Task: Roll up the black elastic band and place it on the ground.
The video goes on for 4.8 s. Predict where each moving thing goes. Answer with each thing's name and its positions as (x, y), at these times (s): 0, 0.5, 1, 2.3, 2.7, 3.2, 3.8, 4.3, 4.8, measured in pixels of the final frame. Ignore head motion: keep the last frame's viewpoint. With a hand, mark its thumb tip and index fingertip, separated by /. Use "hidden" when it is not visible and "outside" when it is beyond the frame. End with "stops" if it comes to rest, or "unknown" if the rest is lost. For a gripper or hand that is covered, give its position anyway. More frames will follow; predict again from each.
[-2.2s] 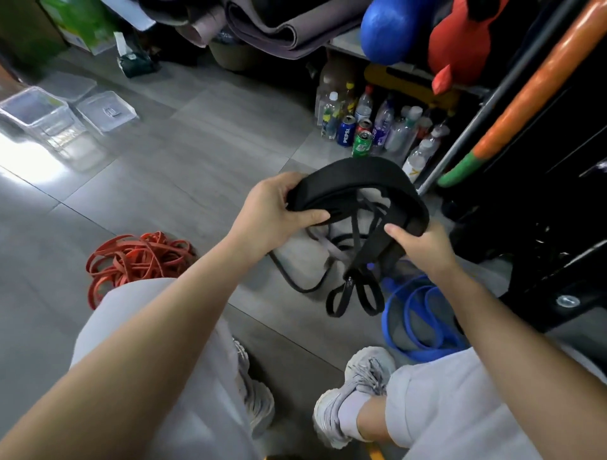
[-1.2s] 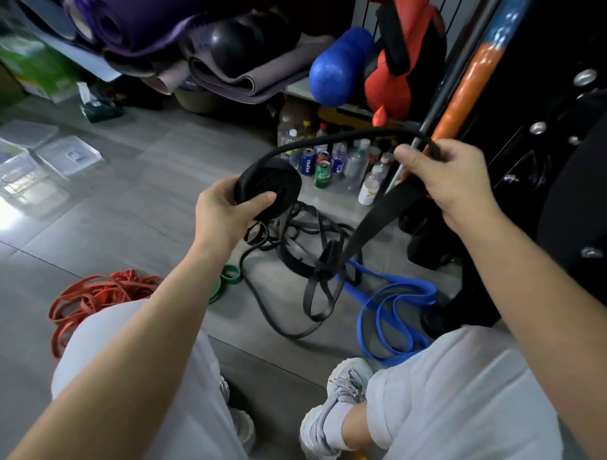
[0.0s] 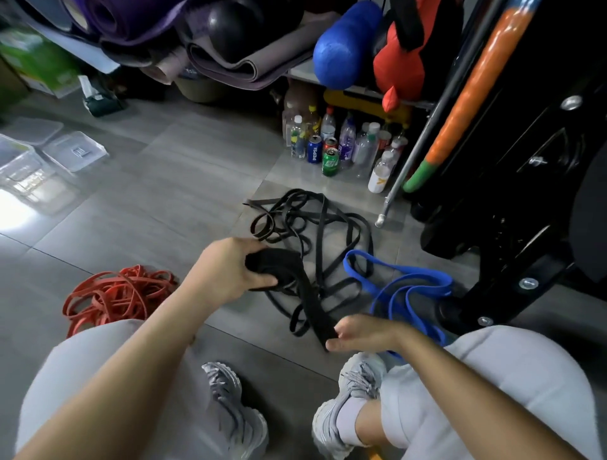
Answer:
black elastic band: (277, 267) (240, 310) (234, 297) (269, 273) (294, 264) (284, 256) (300, 272) (300, 270) (295, 243)
left hand: (275, 278)/(271, 256) (230, 331)/(229, 304) (231, 313)/(229, 284) (266, 286)/(260, 270) (290, 285)/(283, 259) (274, 284)/(277, 245) (276, 274)/(280, 251) (295, 287)/(291, 254) (283, 262)/(278, 227)
right hand: (321, 343)/(351, 339) (335, 318)/(337, 316) (311, 323)/(320, 323) (280, 299)/(266, 267) (318, 279)/(305, 251) (316, 280)/(299, 239) (319, 289)/(304, 254) (316, 294)/(306, 254) (316, 268)/(311, 233)

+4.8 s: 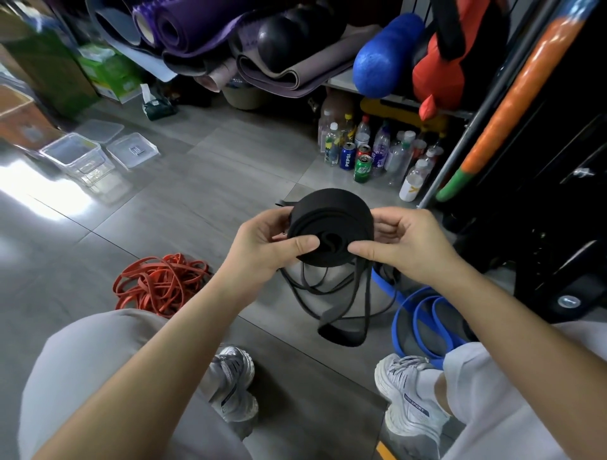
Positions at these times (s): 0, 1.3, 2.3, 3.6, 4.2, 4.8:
black elastic band: (330, 228) (329, 236) (334, 273) (337, 299) (321, 249) (308, 228)
left hand: (318, 243)/(315, 214) (311, 247)/(309, 218) (329, 281)/(332, 245) (337, 312)/(338, 269) (315, 256)/(307, 224) (294, 232)/(289, 216)
right hand: (347, 251)/(345, 219) (353, 259)/(350, 223) (338, 282)/(341, 252) (339, 310)/(332, 283) (358, 275)/(369, 254) (341, 234)/(354, 223)

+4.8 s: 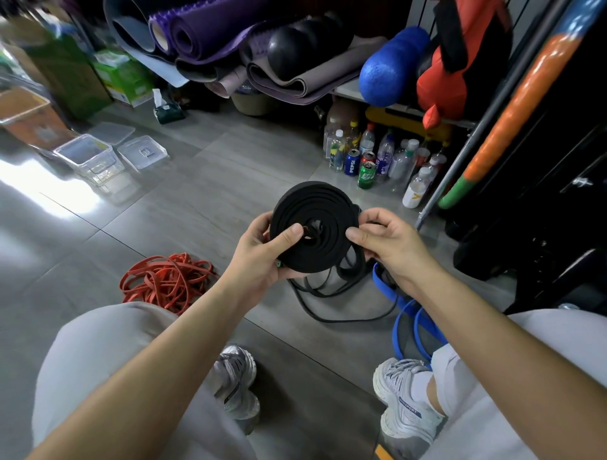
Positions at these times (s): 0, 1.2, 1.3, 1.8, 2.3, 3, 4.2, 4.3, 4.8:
black elastic band: (314, 228) (290, 236) (287, 235) (268, 240) (249, 288) (251, 302) (265, 300) stops
black elastic band: (343, 275) (343, 275) (343, 275) (343, 275) (343, 275) (343, 275) (332, 207) (340, 186) (455, 36)
left hand: (301, 231)/(297, 216) (282, 230)/(285, 228) (282, 231)/(278, 229) (274, 243)/(262, 246) (240, 285)/(238, 293) (243, 303)/(240, 303) (314, 237)/(306, 226) (334, 229)/(328, 206) (374, 121)/(374, 109)
right hand: (346, 234)/(358, 224) (328, 219)/(326, 232) (323, 222)/(321, 230) (281, 238)/(300, 241) (257, 290)/(272, 283) (255, 301)/(268, 291) (341, 226)/(347, 223) (341, 211)/(345, 206) (399, 115)/(407, 98)

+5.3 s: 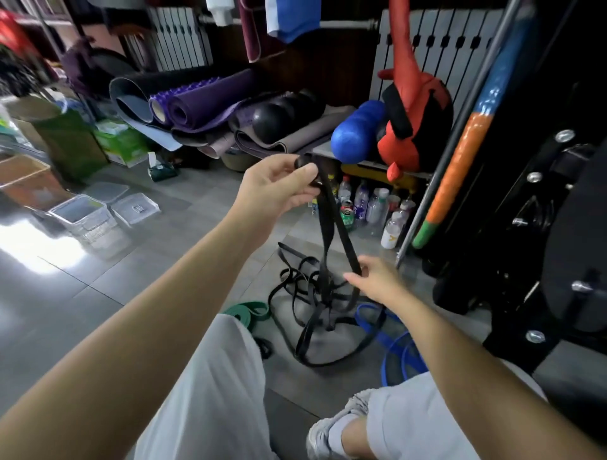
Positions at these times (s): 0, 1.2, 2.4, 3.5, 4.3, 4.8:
black elastic band: (329, 213) (316, 241) (317, 333) (319, 365) (309, 338) (320, 233)
left hand: (312, 171)/(313, 169) (285, 212)/(284, 211) (305, 320)/(294, 310) (308, 336)/(311, 325) (308, 305)/(308, 296) (285, 219)/(285, 214)
right hand: (341, 273)/(350, 276) (359, 293)/(376, 295) (337, 316)/(334, 300) (359, 337)/(372, 345) (304, 334)/(304, 310) (344, 263)/(350, 267)

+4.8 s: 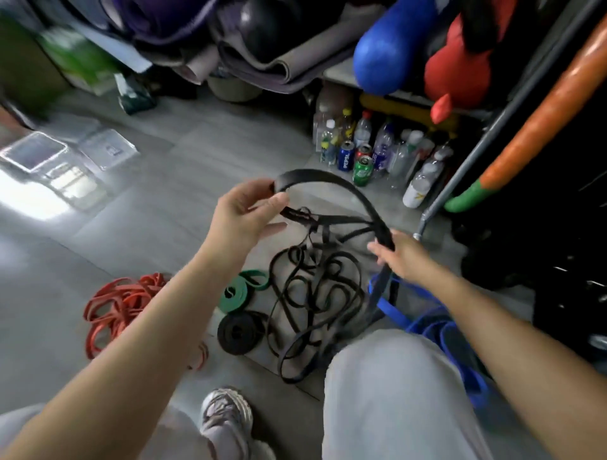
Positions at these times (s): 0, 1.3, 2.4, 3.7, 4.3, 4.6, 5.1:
black elastic band: (332, 194) (325, 294) (321, 290) (325, 333) (331, 358) (328, 345) (337, 365)
left hand: (285, 196)/(285, 187) (270, 241)/(267, 234) (307, 290)/(314, 275) (306, 346)/(324, 318) (326, 363)/(325, 336) (323, 359)/(329, 321) (321, 371)/(334, 342)
right hand: (366, 247)/(376, 255) (358, 370)/(370, 359) (325, 315)/(325, 303) (328, 354)/(330, 334) (330, 374)/(328, 350) (337, 372)/(336, 356) (336, 376)/(333, 362)

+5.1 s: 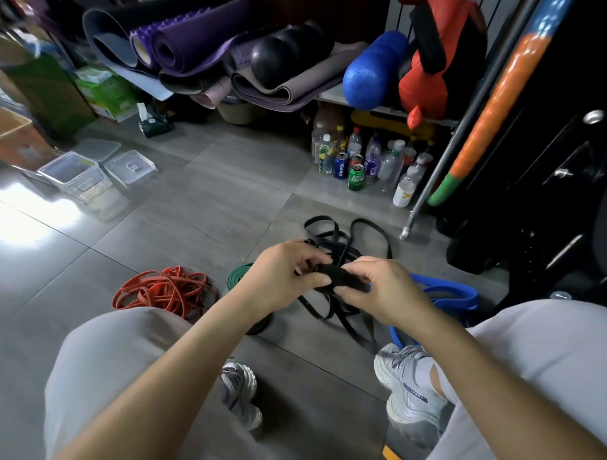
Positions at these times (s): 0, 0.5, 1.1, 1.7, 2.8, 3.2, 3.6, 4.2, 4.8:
black elastic band: (338, 277) (329, 257) (329, 268) (328, 261) (334, 253) (337, 245) (340, 242) (287, 186) (292, 136)
left hand: (327, 278)/(335, 259) (315, 253)/(321, 240) (328, 275)/(330, 240) (321, 260)/(325, 244) (322, 257)/(327, 236) (326, 250)/(329, 233) (336, 236)/(342, 226) (276, 184)/(276, 164) (285, 142)/(285, 121)
right hand: (338, 288)/(335, 280) (333, 279)/(335, 263) (338, 280)/(332, 273) (334, 282)/(330, 262) (341, 272)/(339, 254) (348, 266)/(345, 248) (340, 256)/(337, 236) (345, 221)/(349, 227) (388, 17)/(392, 14)

